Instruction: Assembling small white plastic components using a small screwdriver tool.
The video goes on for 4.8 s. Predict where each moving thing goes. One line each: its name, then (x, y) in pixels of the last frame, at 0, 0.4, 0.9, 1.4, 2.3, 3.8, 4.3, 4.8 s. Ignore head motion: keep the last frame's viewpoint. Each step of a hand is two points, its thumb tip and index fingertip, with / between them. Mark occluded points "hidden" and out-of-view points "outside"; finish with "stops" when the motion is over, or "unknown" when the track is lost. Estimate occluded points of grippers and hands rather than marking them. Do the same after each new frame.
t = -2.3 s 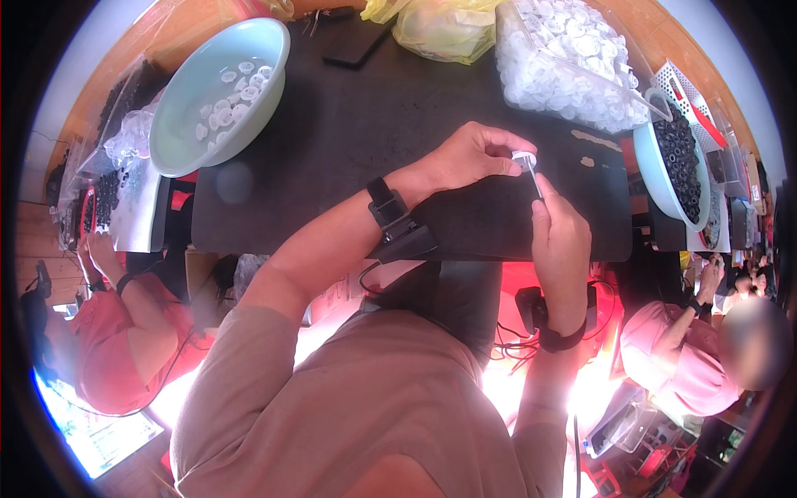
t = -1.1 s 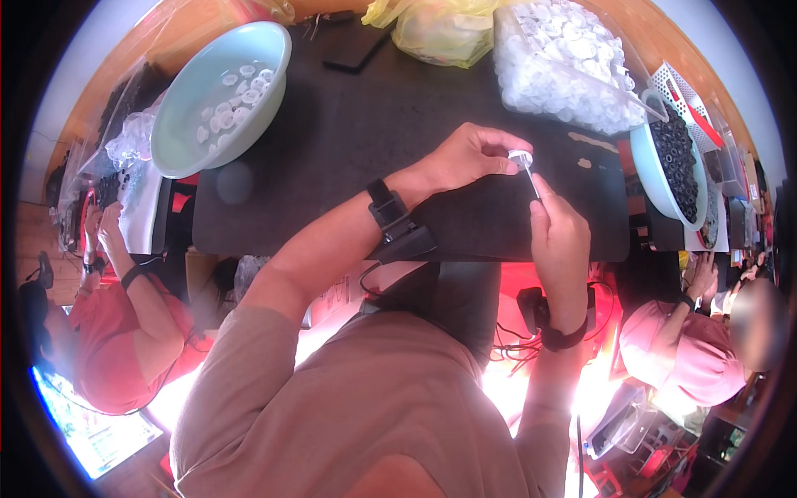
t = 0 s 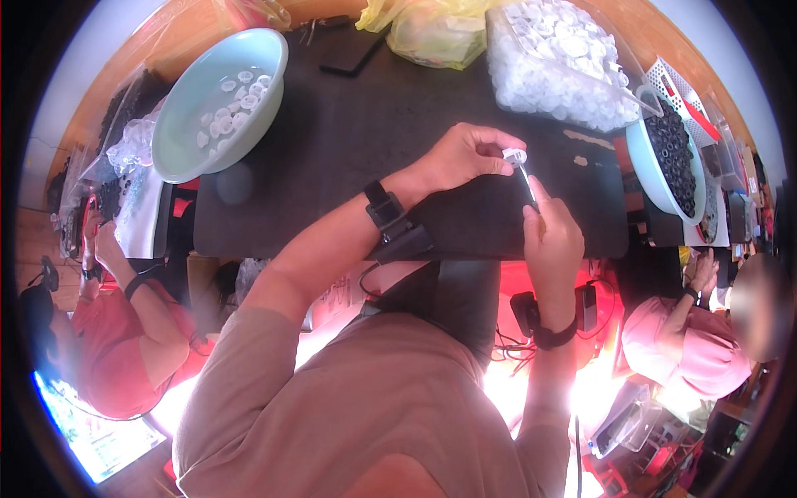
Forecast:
small yellow-handled screwdriver: (536, 207) (523, 198) (543, 205) (534, 197) (563, 195) (544, 184) (548, 180) (541, 192)
small white plastic cap: (514, 157) (516, 164) (380, 50) hidden hidden hidden hidden hidden
small white plastic cap: hidden hidden hidden hidden (580, 116) (522, 168) (526, 163) (520, 157)
left hand: (510, 170)/(523, 149) (508, 177)/(523, 156) (377, 73)/(380, 37) (329, 40)/(325, 21) (560, 111)/(576, 110) (522, 176)/(536, 161) (521, 174)/(534, 153) (517, 162)/(526, 147)
right hand: (532, 208)/(533, 179) (523, 205)/(523, 175) (525, 202)/(533, 176) (521, 198)/(529, 176) (543, 186)/(541, 173) (527, 176)/(529, 180) (534, 171)/(533, 173) (541, 196)/(540, 171)

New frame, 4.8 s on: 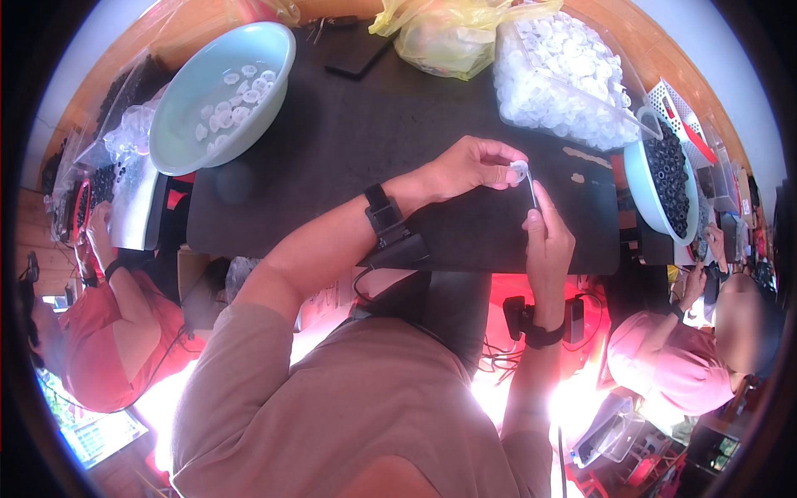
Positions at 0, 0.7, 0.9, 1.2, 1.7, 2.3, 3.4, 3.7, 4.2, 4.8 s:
small yellow-handled screwdriver: (537, 208) (535, 209) (534, 210) (535, 210) (542, 212) (536, 211) (539, 195) (547, 194) (541, 219) (533, 219)
small white plastic cap: (518, 172) (520, 172) (520, 172) (520, 173) (520, 176) (521, 180) (517, 198) (524, 183) stops
right hand: (536, 211)/(537, 186) (533, 212)/(535, 189) (533, 212)/(533, 190) (533, 212)/(534, 189) (540, 216)/(540, 192) (537, 216)/(535, 189) (523, 202)/(528, 175) (529, 189)/(539, 169) (539, 221)/(544, 192) (532, 223)/(534, 194)

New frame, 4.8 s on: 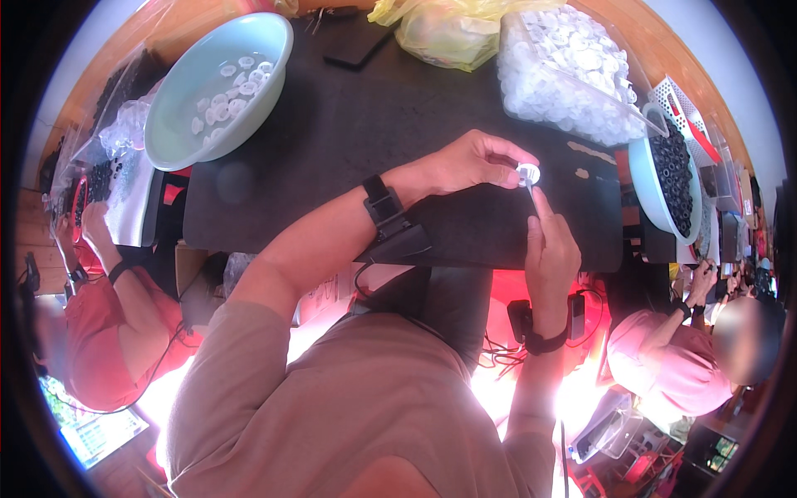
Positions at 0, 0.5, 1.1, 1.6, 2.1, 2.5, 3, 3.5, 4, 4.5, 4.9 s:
right hand: (535, 219)/(538, 189) (531, 217)/(534, 187) (539, 210)/(542, 183) (524, 207)/(526, 180) (542, 213)/(547, 183) (537, 215)/(540, 186) (535, 212)/(535, 184) stops

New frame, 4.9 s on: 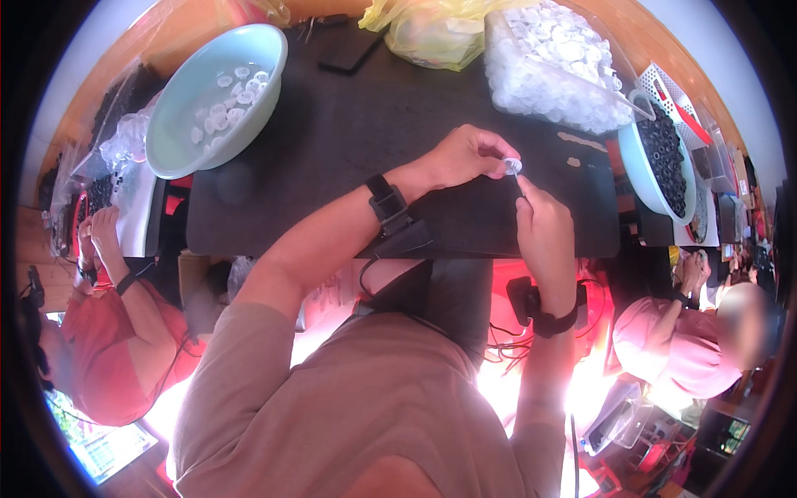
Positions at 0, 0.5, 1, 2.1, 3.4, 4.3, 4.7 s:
small white plastic cap: (512, 166) (514, 148) (515, 151) (332, 21) hidden hidden hidden
left hand: (503, 169)/(516, 159) (506, 157)/(518, 139) (505, 158)/(518, 143) (326, 43)/(327, 20) (585, 55)/(583, 44) (502, 98)/(503, 95) outside
right hand: (525, 198)/(523, 177) (531, 205)/(534, 177) (521, 199)/(524, 169) (527, 193)/(533, 170) (524, 190)/(534, 168) (517, 181)/(522, 163) (510, 189)/(518, 170)

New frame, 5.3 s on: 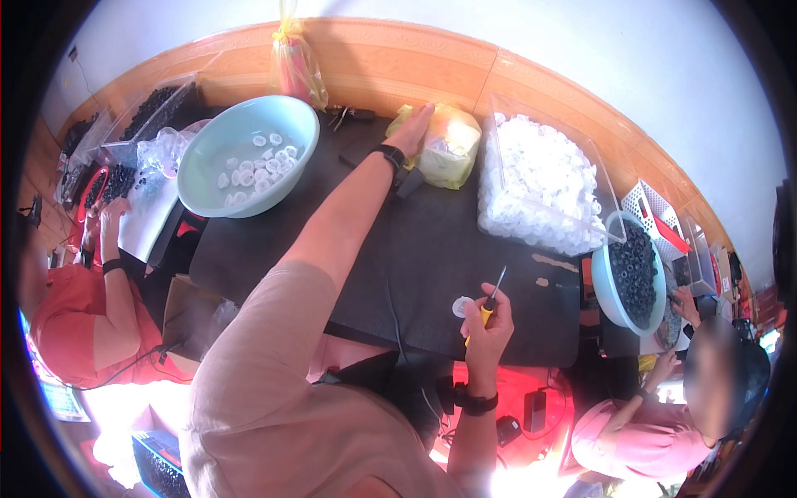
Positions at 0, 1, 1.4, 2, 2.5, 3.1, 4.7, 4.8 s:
small white plastic cap: hidden (475, 303) (491, 303) (489, 287) (490, 293) (487, 281) (487, 289) (487, 288)
left hand: (436, 107)/(440, 108) (480, 127)/(490, 117) (494, 306)/(503, 295) (483, 287)/(495, 277) (484, 296)/(497, 285) (484, 288)/(494, 275) (482, 292)/(494, 281) (482, 293)/(494, 282)

